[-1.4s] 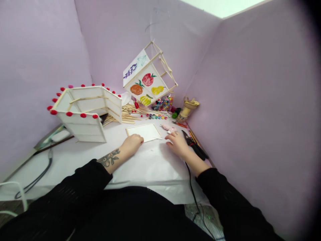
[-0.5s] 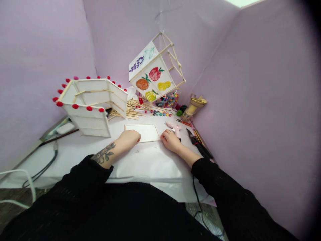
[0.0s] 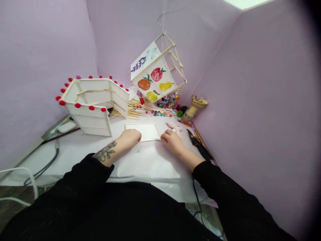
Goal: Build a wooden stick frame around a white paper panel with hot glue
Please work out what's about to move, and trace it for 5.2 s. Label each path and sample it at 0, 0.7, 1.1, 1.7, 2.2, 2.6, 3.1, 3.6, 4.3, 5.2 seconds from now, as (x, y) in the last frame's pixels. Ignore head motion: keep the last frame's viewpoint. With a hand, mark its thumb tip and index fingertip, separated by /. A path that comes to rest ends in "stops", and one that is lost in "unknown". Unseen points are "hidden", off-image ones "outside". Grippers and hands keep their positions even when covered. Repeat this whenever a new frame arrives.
left hand: (136, 140)/(137, 142) (135, 140)/(136, 142) (136, 140)/(136, 143) (152, 140)/(152, 142) (153, 138)/(153, 141) (155, 138)/(154, 140) (154, 138)/(153, 140) (154, 138)/(153, 141) (146, 139)/(147, 142) (140, 142)/(141, 141)
right hand: (162, 138)/(161, 139) (161, 139)/(159, 141) (161, 137)/(158, 138) (159, 137)/(157, 137) (161, 135)/(157, 136) (158, 138)/(156, 140) (159, 137)/(157, 138) (159, 139)/(157, 139) (156, 138)/(153, 139) (154, 138)/(152, 140)

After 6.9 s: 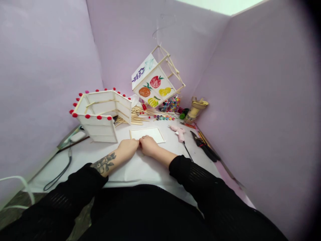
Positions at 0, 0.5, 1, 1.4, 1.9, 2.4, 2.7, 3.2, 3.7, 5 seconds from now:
stick-framed white paper panel: (147, 135) (147, 135) (146, 137) (146, 137) (148, 136) (146, 134) (148, 126) (151, 128) stops
pink hot glue gun: (179, 132) (179, 132) (179, 132) (179, 132) (179, 132) (182, 128) (186, 125) (180, 130) stops
left hand: (134, 145)/(136, 146) (133, 147)/(136, 146) (133, 148)/(136, 147) (134, 139)/(135, 138) (147, 147)/(148, 150) (152, 140)/(152, 141) (146, 129)/(148, 130) stops
right hand: (142, 147)/(141, 146) (151, 143)/(150, 145) (164, 141)/(163, 143) (164, 140)/(162, 141) (181, 134)/(186, 135) unknown

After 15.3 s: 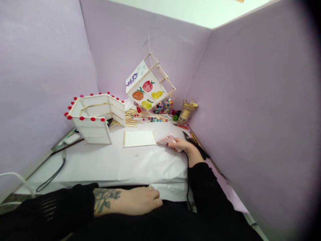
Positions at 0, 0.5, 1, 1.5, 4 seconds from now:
left hand: (158, 210)/(157, 214) (165, 194)/(164, 194) (147, 148)/(146, 151) (147, 147)/(148, 148) (136, 146)/(137, 148)

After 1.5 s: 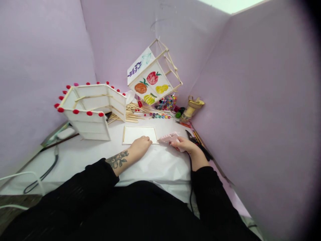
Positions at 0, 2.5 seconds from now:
left hand: (148, 145)/(149, 147) (137, 144)/(138, 145)

